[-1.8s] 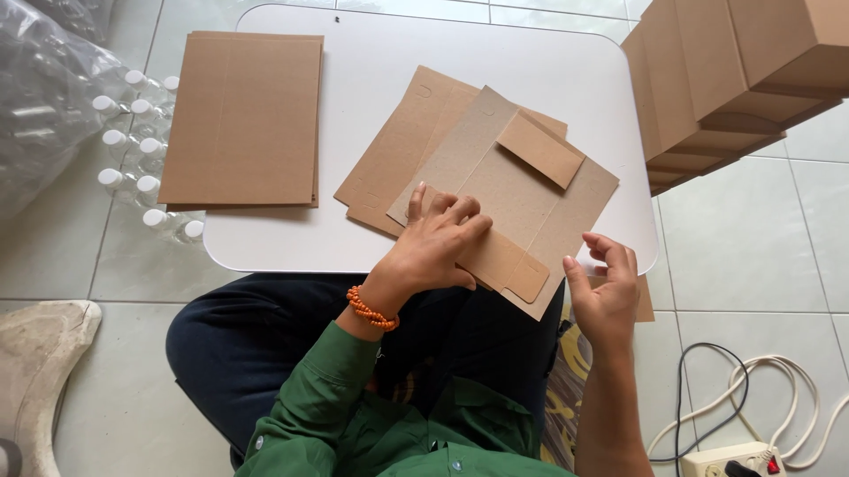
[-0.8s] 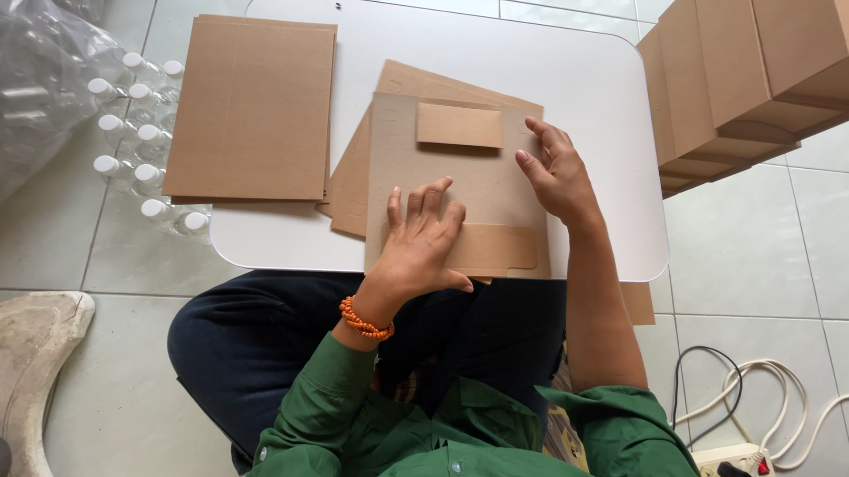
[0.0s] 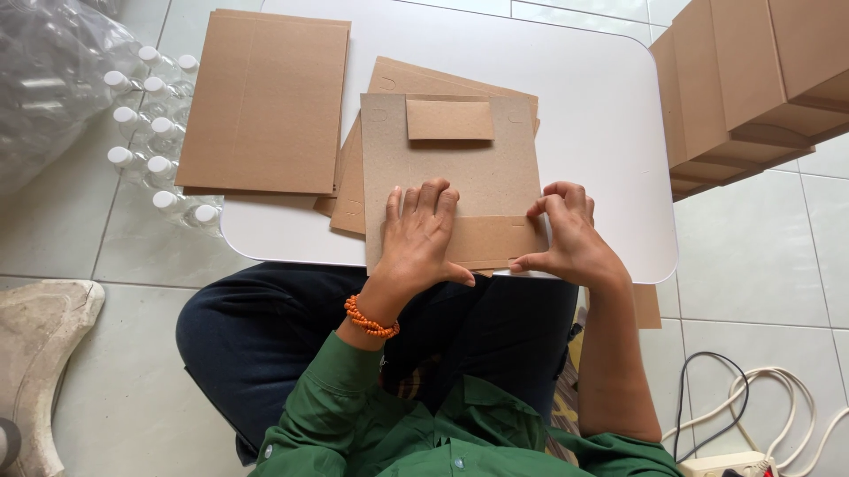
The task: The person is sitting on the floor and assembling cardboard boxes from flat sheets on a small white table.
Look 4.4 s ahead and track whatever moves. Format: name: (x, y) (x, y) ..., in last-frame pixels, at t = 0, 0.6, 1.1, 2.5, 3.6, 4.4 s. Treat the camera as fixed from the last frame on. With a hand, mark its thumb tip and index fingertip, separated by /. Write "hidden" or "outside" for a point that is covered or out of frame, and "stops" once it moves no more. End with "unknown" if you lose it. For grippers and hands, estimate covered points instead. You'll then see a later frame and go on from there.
brown cardboard box blank: (451, 180) (445, 180) (437, 179) (480, 169) (473, 159) (465, 163)
left hand: (467, 288)/(454, 203) (468, 276)/(473, 223) (471, 250)/(478, 239) (475, 250)/(459, 217) (439, 241)/(400, 188) (441, 205)/(445, 187)
right hand: (509, 272)/(527, 217) (512, 247)/(545, 214) (511, 243)/(530, 244) (504, 234)/(506, 236) (491, 248)/(485, 245) (494, 229)/(502, 226)

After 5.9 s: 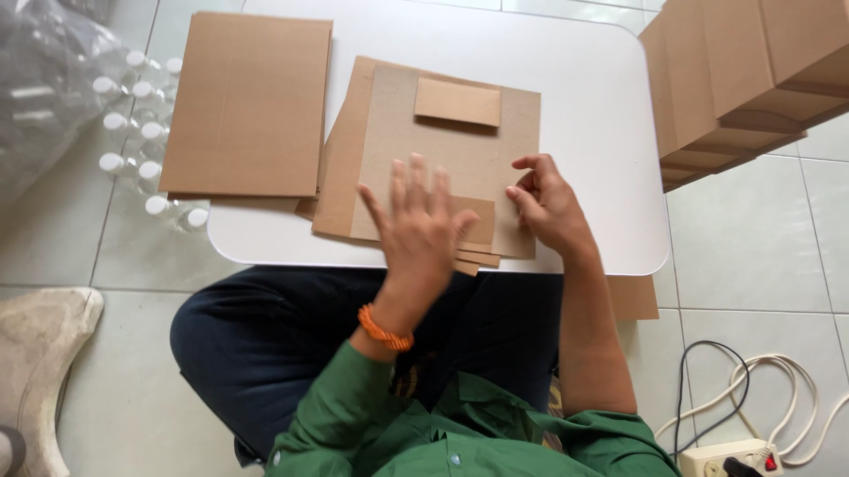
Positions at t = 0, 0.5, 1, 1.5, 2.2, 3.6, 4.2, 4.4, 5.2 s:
brown cardboard box blank: (450, 160) (450, 166) (470, 178) (439, 210) (425, 194) (425, 178) stops
left hand: (475, 215)/(440, 171) (516, 267)/(520, 251) (516, 266)/(518, 264) (363, 285)/(373, 276) (363, 233)/(331, 200) (429, 237)/(445, 199) (477, 297)/(444, 227) (447, 294)/(411, 232) (366, 238)/(324, 207)
right hand: (510, 190)/(515, 166) (600, 171)/(603, 160) (590, 195)/(608, 161) (541, 231)/(553, 202) (512, 229)/(526, 217) (501, 225)/(522, 183) stops

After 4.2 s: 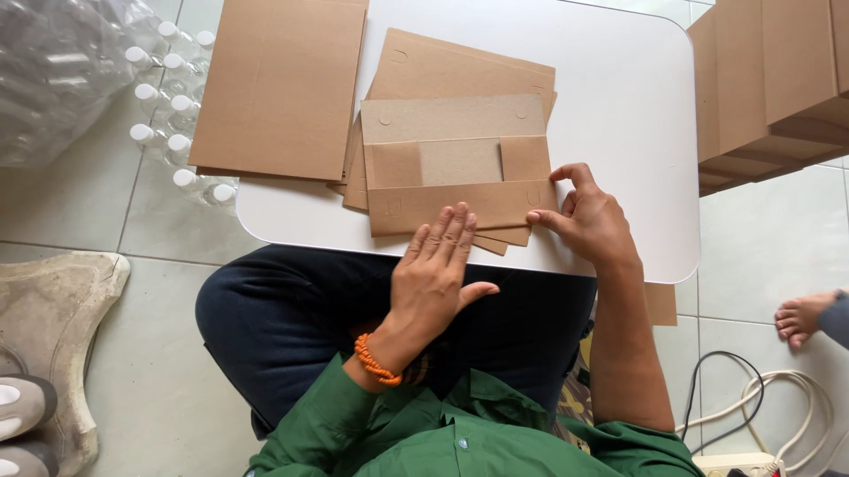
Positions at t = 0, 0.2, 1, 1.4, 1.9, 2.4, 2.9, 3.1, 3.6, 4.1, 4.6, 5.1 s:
brown cardboard box blank: (459, 166) (458, 166) (458, 170) (467, 164) (497, 188) (474, 196) (472, 195) (475, 193) (474, 181) stops
left hand: (500, 292)/(473, 218) (469, 286)/(439, 220) (394, 222)/(355, 188) (425, 237)/(372, 199) (463, 311)/(483, 284) (449, 282)/(478, 221) (450, 255)/(462, 227) (458, 245)/(462, 231) (458, 213)/(470, 184) (541, 287)/(542, 225) (483, 273)/(467, 210) (428, 258)/(404, 201)
right hand: (531, 216)/(556, 180) (532, 218)/(557, 181) (528, 220)/(559, 185) (537, 229)/(564, 204) (570, 189)/(558, 158) (507, 146)/(494, 125) (568, 267)/(551, 220) (547, 239)/(541, 228) (541, 219)/(564, 210) stops

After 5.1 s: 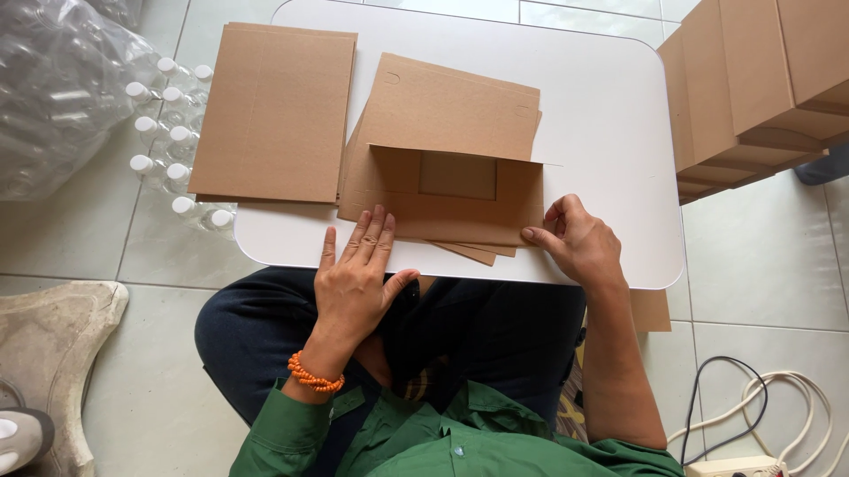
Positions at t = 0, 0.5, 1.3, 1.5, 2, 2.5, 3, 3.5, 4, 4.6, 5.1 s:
left hand: (418, 273)/(392, 218) (411, 262)/(364, 215) (414, 238)/(411, 246) (393, 241)/(401, 248) (466, 294)/(433, 221) (476, 262)/(464, 264) (495, 274)/(473, 266) (495, 258)/(494, 237) (484, 266)/(488, 238) (487, 280)/(497, 250) (487, 280)/(500, 254)
right hand: (526, 231)/(551, 222) (528, 232)/(554, 221) (551, 210)/(562, 177) (546, 224)/(526, 180) (520, 259)/(498, 204) (498, 277)/(521, 243) (545, 258)/(541, 255) (512, 266)/(503, 258) (504, 264)/(495, 261) (497, 267)/(494, 267) (510, 262)/(505, 267)

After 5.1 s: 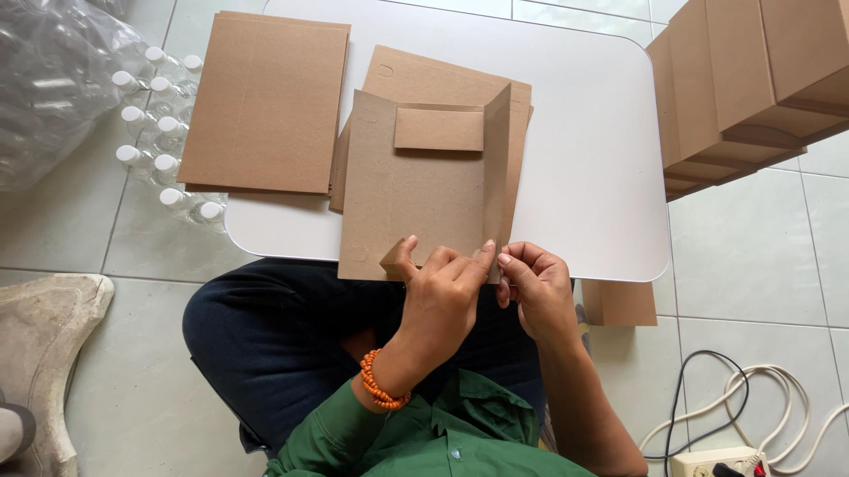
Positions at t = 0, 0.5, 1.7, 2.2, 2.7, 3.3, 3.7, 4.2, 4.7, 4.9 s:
brown cardboard box blank: (434, 192) (427, 189) (439, 189) (447, 182) (444, 180) (444, 183) (439, 182) (449, 172) stops
left hand: (480, 272)/(493, 246) (480, 273)/(499, 223) (408, 278)/(431, 263) (469, 263)/(475, 270) (467, 257)/(472, 272) (471, 264)/(473, 277) (474, 270)/(474, 280) (474, 247)/(478, 256) stops
right hand: (502, 254)/(497, 259) (498, 243)/(497, 246) (520, 184)/(542, 182) (487, 245)/(497, 251) (484, 243)/(491, 258) (484, 253)/(493, 258) (477, 254)/(491, 265) (494, 254)/(490, 249) (491, 251)/(485, 247) (492, 248)/(484, 243)

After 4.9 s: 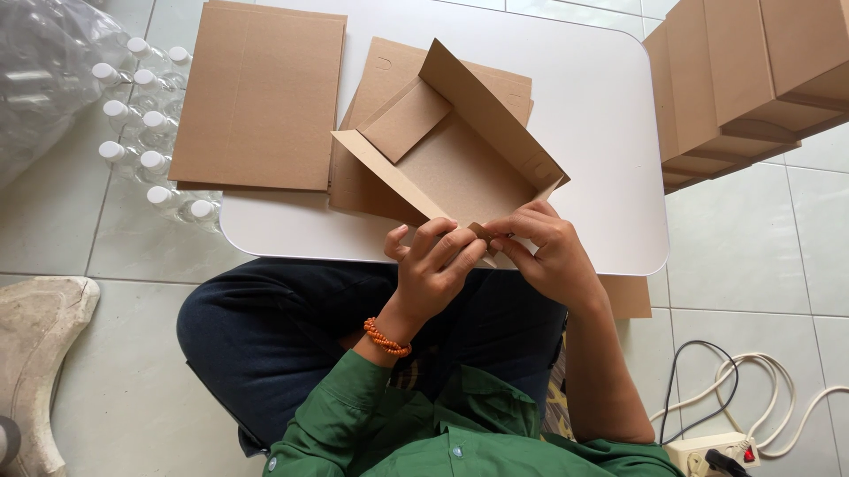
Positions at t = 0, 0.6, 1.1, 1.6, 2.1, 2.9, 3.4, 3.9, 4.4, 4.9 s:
brown cardboard box blank: (455, 164) (453, 165) (449, 161) (450, 158) (451, 158) (458, 155) (454, 156) (447, 157) (472, 160) (469, 152)
left hand: (477, 235)/(483, 244) (471, 237)/(483, 248) (471, 236)/(482, 239) (472, 238)/(480, 238) (477, 238)/(478, 244) (472, 235)/(477, 245) (472, 230)/(468, 239) (489, 233)/(481, 237) (410, 227)/(415, 220) (492, 280)/(501, 248)
right hand: (493, 242)/(486, 237) (491, 242)/(481, 239) (488, 241)/(476, 234) (488, 240)/(474, 233) (482, 244)/(474, 233) (485, 244)/(478, 240) (477, 257)/(477, 242) (493, 240)/(492, 240) (569, 191)/(572, 189) (503, 246)/(504, 263)

